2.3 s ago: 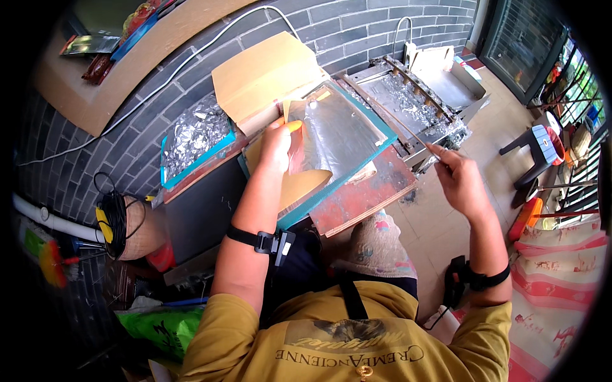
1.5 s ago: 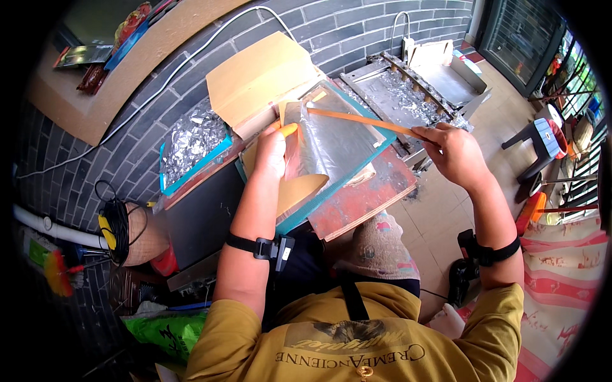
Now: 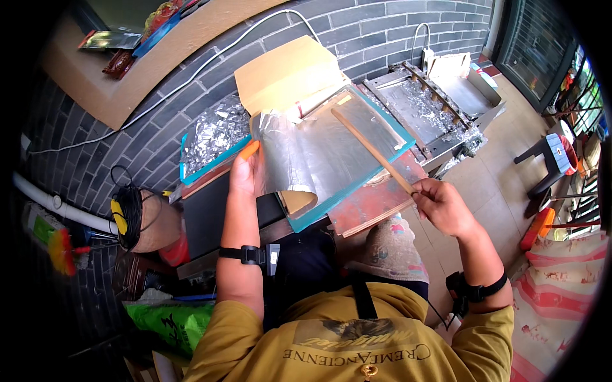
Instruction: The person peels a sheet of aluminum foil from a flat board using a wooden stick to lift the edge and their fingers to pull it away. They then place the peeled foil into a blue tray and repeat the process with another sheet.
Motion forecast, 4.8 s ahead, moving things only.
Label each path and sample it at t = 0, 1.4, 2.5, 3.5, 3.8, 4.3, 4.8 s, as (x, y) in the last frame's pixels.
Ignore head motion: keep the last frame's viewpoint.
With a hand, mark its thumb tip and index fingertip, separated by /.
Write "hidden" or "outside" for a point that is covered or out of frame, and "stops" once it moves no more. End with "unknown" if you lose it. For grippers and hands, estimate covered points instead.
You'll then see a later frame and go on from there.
long wooden stick: (374, 153) (283, 214) (263, 214) (226, 219) (223, 217) (242, 238) (234, 219)
paper-backed foil sheet: (289, 158) (235, 208) (233, 210) (236, 209) stops
left hand: (254, 140)/(265, 132) (197, 215)/(199, 209) (196, 216)/(199, 210) (193, 221)/(193, 212) (194, 221)/(194, 213) (185, 231)/(183, 221) (192, 227)/(188, 215)
right hand: (418, 197)/(415, 201) (352, 234)/(342, 226) (318, 225)/(311, 219) (260, 234)/(257, 233) (257, 234)/(256, 232) (289, 229)/(280, 226) (281, 229)/(279, 225)

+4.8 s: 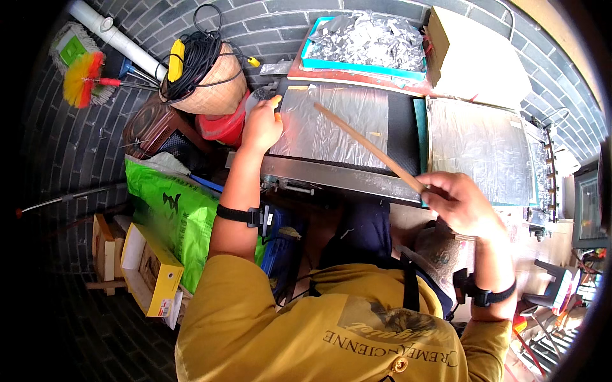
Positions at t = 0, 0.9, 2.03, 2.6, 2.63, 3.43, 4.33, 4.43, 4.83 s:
long wooden stick: (369, 147) (351, 132) (375, 134) (375, 131) (375, 131) (401, 137) (364, 157) (373, 148) (444, 136)
left hand: (274, 114)/(277, 98) (297, 99)/(297, 78) (333, 94)/(329, 68) (333, 94)/(327, 69) (333, 94)/(328, 69) (337, 101)/(343, 72) (265, 145)/(263, 131) (273, 141)/(268, 125) (363, 121)/(359, 99)
right hand: (426, 198)/(418, 189) (383, 174)/(378, 169) (407, 183)/(399, 176) (404, 177)/(396, 171) (404, 178)/(396, 171) (439, 192)/(432, 179) (420, 205)/(411, 188) (427, 205)/(419, 186) (474, 206)/(471, 190)

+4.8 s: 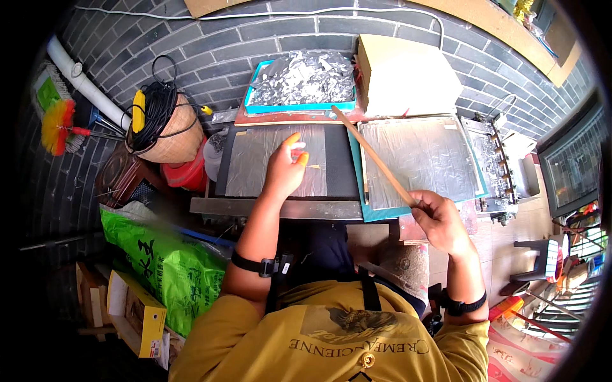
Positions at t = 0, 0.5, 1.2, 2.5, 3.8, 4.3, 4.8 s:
long wooden stick: (374, 156) (407, 160) (411, 156) (413, 155) (398, 156) (340, 133) (365, 127)
left hand: (303, 155)/(298, 136) (300, 164)/(294, 148) (307, 85)/(314, 68) (308, 90)/(299, 71) (297, 70)/(283, 55) (303, 82)/(296, 62) (310, 165)/(316, 151)
right hand: (414, 211)/(409, 198) (441, 225)/(438, 215) (445, 222)/(444, 218) (445, 224)/(445, 218) (434, 222)/(433, 218) (374, 169)/(373, 167) (406, 182)/(408, 177)

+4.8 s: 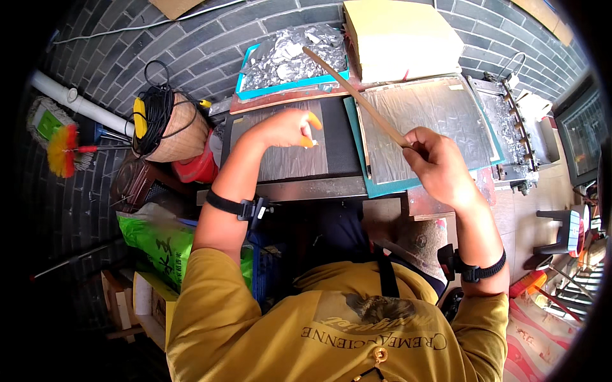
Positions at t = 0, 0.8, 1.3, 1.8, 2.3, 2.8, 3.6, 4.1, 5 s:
long wooden stick: (358, 96) (376, 104) (384, 103) (399, 91) (507, 106) (511, 152) stops
left hand: (309, 143)/(315, 128) (309, 140)/(299, 128) (308, 139)/(299, 126) (321, 127)/(325, 128) (248, 163)/(238, 154) (242, 161)/(231, 153) (253, 156)/(241, 159) stops
right hand: (408, 152)/(411, 146) (429, 170)/(430, 167) (436, 172)/(435, 168) (449, 167)/(449, 163) (513, 159)/(513, 152) (530, 144)/(527, 148) (520, 139)/(517, 144) stops

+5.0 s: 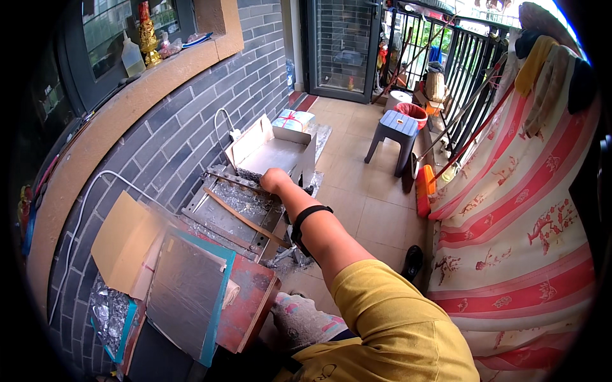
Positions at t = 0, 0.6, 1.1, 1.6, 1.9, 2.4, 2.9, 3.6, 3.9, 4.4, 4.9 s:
paper-backed foil sheet: hidden hidden hidden (249, 169) (234, 173) (175, 200) hidden (162, 380) (158, 373) (156, 374) (152, 377)
left hand: outside outside outside outside outside (139, 360)/(128, 354) (124, 370)/(73, 346) (136, 378)/(126, 373) (144, 377)/(136, 376) (146, 380)/(139, 379) (137, 377)/(124, 376)
right hand: (262, 180)/(266, 184) (261, 178)/(266, 182) (266, 175)/(268, 176) (266, 159)/(268, 157) (257, 157)/(259, 156) (212, 160)/(215, 159) (114, 377)/(108, 378) (206, 281)/(191, 274) (233, 272)/(222, 265) (237, 285)/(227, 280) (266, 254)/(258, 249)

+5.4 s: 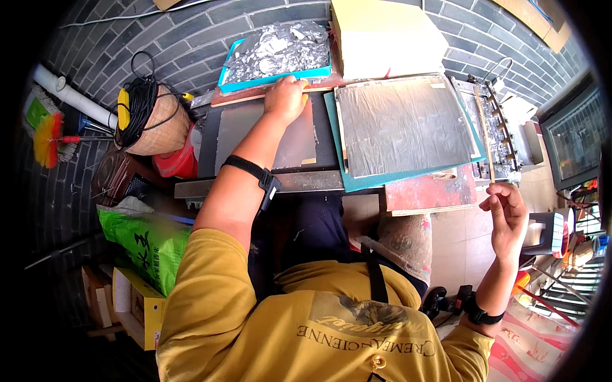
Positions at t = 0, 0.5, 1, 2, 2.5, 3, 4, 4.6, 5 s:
small foil scrap: hidden hidden (404, 148) (407, 153) (396, 146) (392, 153) (400, 181) (372, 159) (312, 158)
left hand: (304, 96)/(306, 86) (306, 86)/(305, 85) (394, 156)/(396, 149) (398, 157)/(399, 152) (391, 153)/(393, 144) (386, 153)/(389, 147) (394, 190)/(400, 149) (363, 156)/(355, 128) (309, 155)/(298, 130)
right hand: (494, 196)/(491, 189) (484, 197)/(481, 188) (415, 165)/(416, 152) (412, 161)/(411, 154) (415, 159)/(417, 158) (431, 153)/(435, 143) (406, 183)/(404, 165) (418, 174)/(420, 153) (439, 177)/(440, 161)

